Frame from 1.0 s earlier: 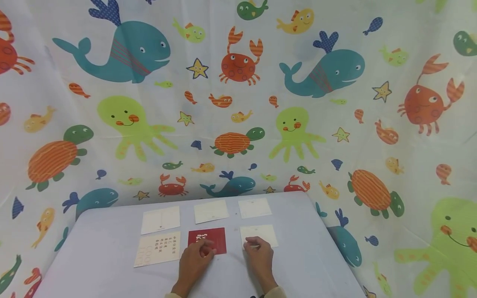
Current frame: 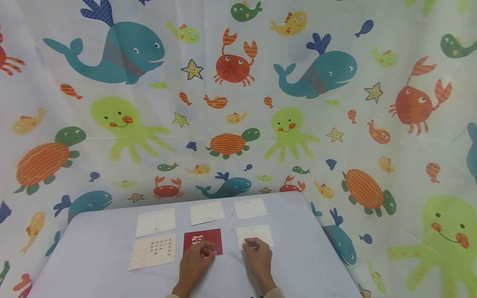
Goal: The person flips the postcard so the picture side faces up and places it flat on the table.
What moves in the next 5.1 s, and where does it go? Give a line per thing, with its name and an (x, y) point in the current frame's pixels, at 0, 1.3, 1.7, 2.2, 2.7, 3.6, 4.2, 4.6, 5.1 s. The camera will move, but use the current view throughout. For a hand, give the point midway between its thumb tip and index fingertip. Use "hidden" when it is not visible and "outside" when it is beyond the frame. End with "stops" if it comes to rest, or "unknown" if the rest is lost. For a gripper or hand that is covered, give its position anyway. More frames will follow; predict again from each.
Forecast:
left hand: (210, 251) (222, 248) (226, 246) (231, 246) (234, 245) stops
right hand: (240, 244) (249, 243) (253, 241) (258, 239) (261, 239) (265, 236) (270, 237) stops

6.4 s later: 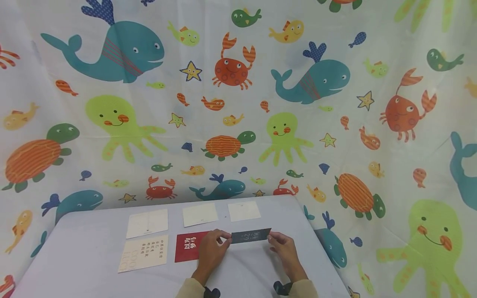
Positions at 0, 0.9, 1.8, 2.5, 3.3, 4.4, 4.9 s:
left hand: (226, 240) (226, 238) (226, 244) (225, 245) (224, 242) (226, 234) (225, 230)
right hand: (263, 236) (263, 237) (261, 243) (261, 246) (261, 241) (259, 232) (258, 227)

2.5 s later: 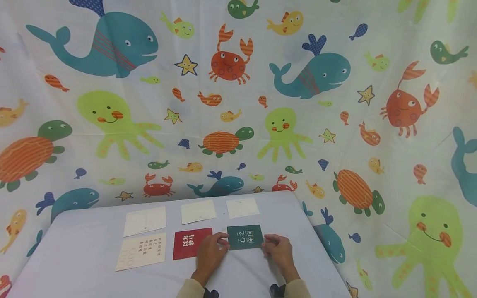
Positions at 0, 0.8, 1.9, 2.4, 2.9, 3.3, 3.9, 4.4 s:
left hand: (224, 243) (223, 239) (224, 231) (224, 227) (224, 223) (223, 218) (222, 214) (222, 211)
right hand: (259, 242) (260, 238) (258, 229) (257, 224) (256, 220) (255, 216) (253, 212) (252, 209)

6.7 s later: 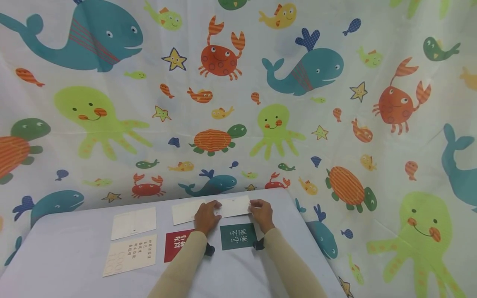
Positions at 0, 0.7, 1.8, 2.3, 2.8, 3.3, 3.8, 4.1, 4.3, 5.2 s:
left hand: (216, 211) (216, 210) (214, 205) (215, 203) (213, 202) (214, 204) (214, 207) (214, 208) (214, 209) (213, 213)

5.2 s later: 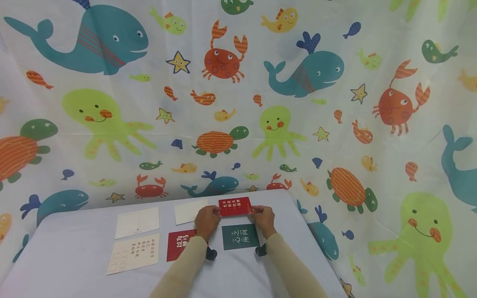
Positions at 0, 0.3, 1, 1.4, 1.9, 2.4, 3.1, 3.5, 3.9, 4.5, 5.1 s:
left hand: (215, 213) (216, 214) (211, 213) (203, 212) (194, 213) (184, 214) (172, 218) (172, 218) (171, 218) (170, 218) (167, 215)
right hand: (247, 211) (247, 211) (242, 209) (233, 207) (221, 208) (214, 210) (205, 213) (202, 214) (202, 214) stops

